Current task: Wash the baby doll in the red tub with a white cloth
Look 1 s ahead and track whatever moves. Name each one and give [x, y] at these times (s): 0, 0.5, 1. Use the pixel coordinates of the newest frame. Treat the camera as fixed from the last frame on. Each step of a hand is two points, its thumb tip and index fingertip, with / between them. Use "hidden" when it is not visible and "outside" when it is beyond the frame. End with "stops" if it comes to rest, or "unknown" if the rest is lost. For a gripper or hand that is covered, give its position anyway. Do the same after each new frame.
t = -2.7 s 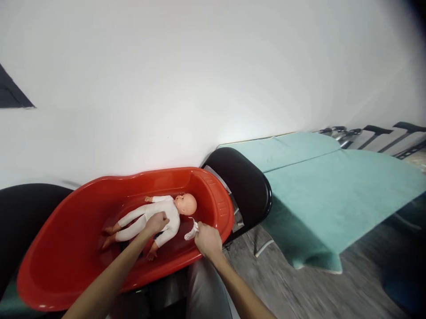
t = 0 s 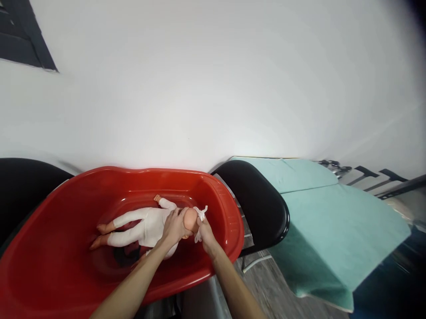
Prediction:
white cloth: [200, 219] [194, 207] [193, 232]
right hand: [194, 213]/[196, 209] [194, 212]/[190, 204] [198, 216]/[195, 219]

